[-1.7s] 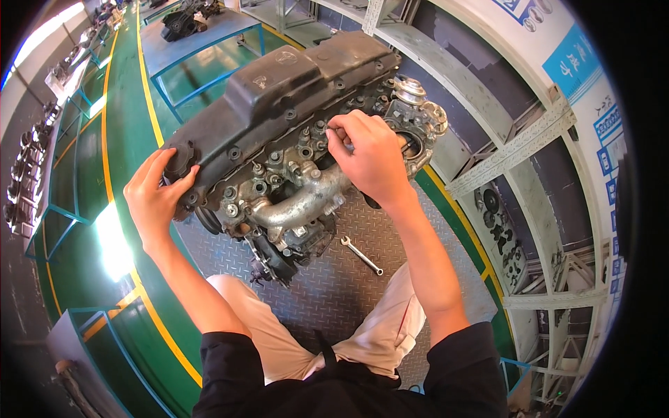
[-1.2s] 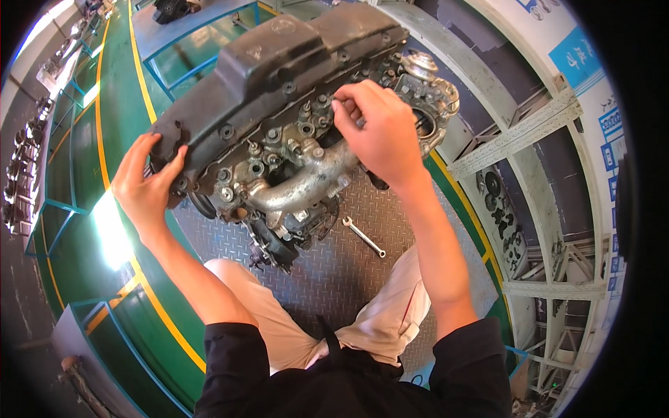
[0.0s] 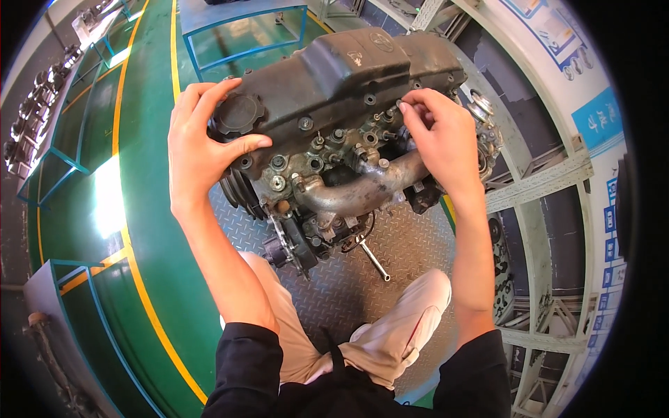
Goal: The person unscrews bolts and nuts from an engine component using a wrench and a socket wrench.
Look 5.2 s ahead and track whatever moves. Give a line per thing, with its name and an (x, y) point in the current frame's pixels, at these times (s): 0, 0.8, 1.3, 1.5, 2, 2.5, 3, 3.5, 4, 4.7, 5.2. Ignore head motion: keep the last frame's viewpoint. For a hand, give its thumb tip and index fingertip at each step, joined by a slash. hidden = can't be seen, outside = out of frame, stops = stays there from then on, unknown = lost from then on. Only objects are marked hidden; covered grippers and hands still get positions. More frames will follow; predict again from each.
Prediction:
right hand: (407, 109)/(411, 103) (376, 94)/(383, 96) (378, 95)/(382, 93) (377, 96)/(383, 95) (379, 97)/(385, 95) (380, 96)/(387, 97) (381, 96)/(387, 94) (382, 98)/(389, 98) (367, 265)/(386, 262) (363, 245)/(361, 240) (364, 244)/(360, 241)

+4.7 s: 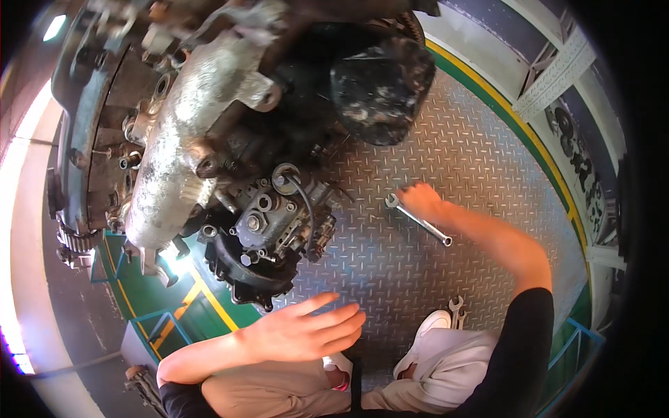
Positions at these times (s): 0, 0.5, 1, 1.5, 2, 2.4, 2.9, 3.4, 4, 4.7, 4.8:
silver combination wrench: (420, 220) (420, 220) (422, 220) (421, 217) (369, 277) (301, 320) (299, 312) (304, 318) (330, 307) (315, 304) (303, 296)
left hand: (339, 334)/(355, 325) (331, 321)/(337, 310) (308, 309)/(307, 300) (304, 310)/(304, 302) (312, 306)/(312, 298) (313, 307)/(313, 299) (312, 310)/(313, 300) (318, 308)/(317, 299) (318, 302)/(314, 300) (322, 305)/(318, 301) (321, 307)/(317, 303)
right hand: (407, 206)/(404, 199) (407, 203)/(401, 201) (424, 222)/(438, 217) (427, 230)/(435, 225) (390, 288)/(402, 293) (328, 321)/(337, 342) (326, 309)/(331, 332) (332, 346)/(336, 341) (338, 272)/(329, 270) (330, 262)/(314, 262) (320, 273)/(301, 253)

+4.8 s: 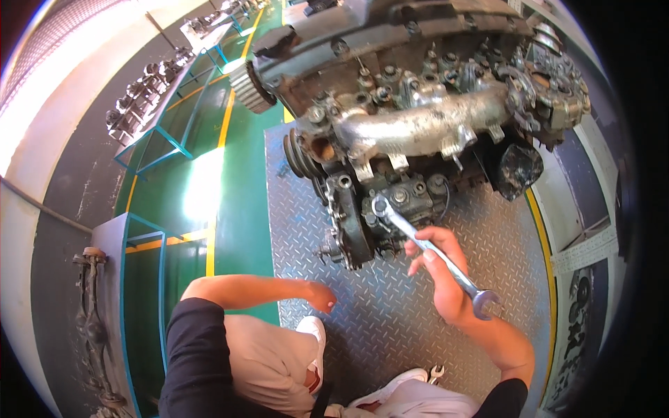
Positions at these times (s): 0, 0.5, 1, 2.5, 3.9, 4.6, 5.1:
silver combination wrench: (433, 252) (402, 275) (409, 264) (419, 255) (357, 277) (347, 276) (301, 297)
right hand: (428, 253)/(419, 235) (389, 295)/(392, 265) (402, 274)/(397, 264) (442, 284)/(451, 269) (327, 315)/(343, 312) (334, 323)/(345, 316) (313, 351)/(316, 344)

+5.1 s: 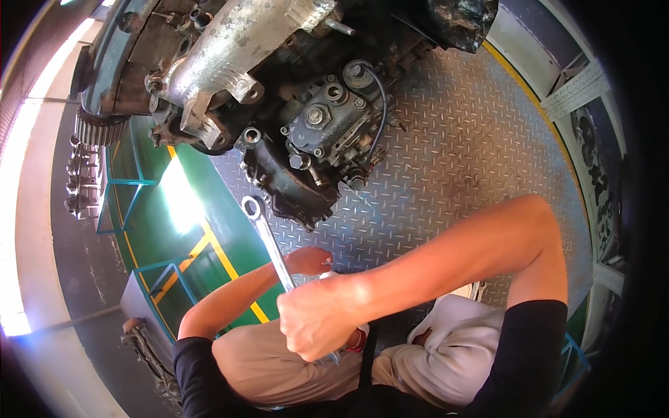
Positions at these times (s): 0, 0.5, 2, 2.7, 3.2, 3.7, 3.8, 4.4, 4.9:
silver combination wrench: (285, 279) (324, 245) (317, 240) (307, 242) (306, 242) (322, 243) stops
right hand: (326, 329)/(325, 321) (333, 304)/(338, 294) (325, 297)/(329, 289) (304, 297)/(321, 294) (290, 304)/(320, 293) (314, 305)/(333, 292) (312, 306)/(331, 293) (306, 305)/(330, 293) (300, 309)/(324, 291)

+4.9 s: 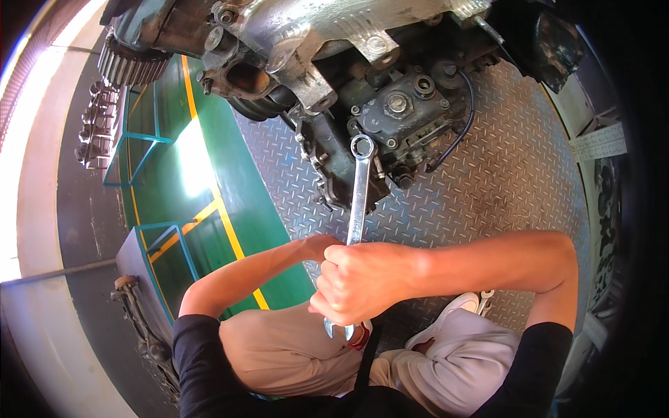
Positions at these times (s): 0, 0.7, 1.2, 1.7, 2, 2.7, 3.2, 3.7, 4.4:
silver combination wrench: (354, 235) (366, 239) (361, 239) (359, 239) (367, 239) (340, 234) (319, 225) (354, 231) (358, 237)
left hand: (337, 265)/(343, 256) (341, 255)/(340, 254) (339, 253)/(338, 254) (338, 254)/(336, 254) (342, 255)/(343, 248) (361, 247)/(363, 236) (376, 239)/(379, 229) (373, 259)/(376, 251) (380, 262)/(379, 258)
right hand: (320, 304)/(351, 289) (336, 309)/(365, 292) (328, 307)/(358, 290) (320, 306)/(350, 289) (322, 307)/(351, 292) (320, 282)/(332, 277) (298, 272)/(311, 268) (348, 282)/(359, 280) (361, 335)/(376, 301)

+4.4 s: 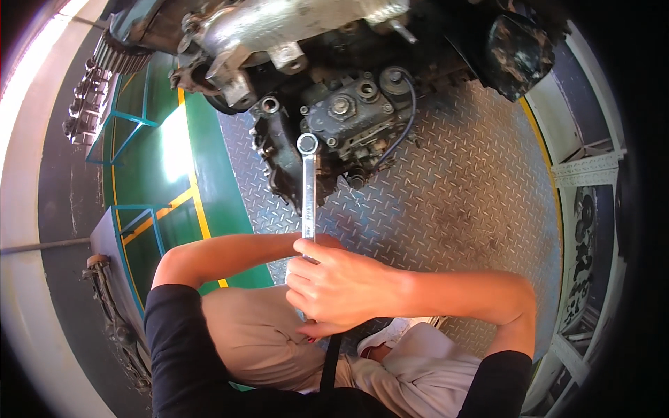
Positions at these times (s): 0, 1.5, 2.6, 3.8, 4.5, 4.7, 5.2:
silver combination wrench: (308, 230) (391, 227) hidden hidden hidden hidden hidden
left hand: (340, 262)/(340, 258) (310, 266)/(314, 259) (298, 271)/(302, 265) stops
right hand: (303, 323)/(319, 292) (376, 348)/(425, 316) (393, 237)/(402, 242) (400, 217)/(408, 223) (393, 206)/(397, 205) (407, 204)/(411, 203) (403, 207)/(403, 201)

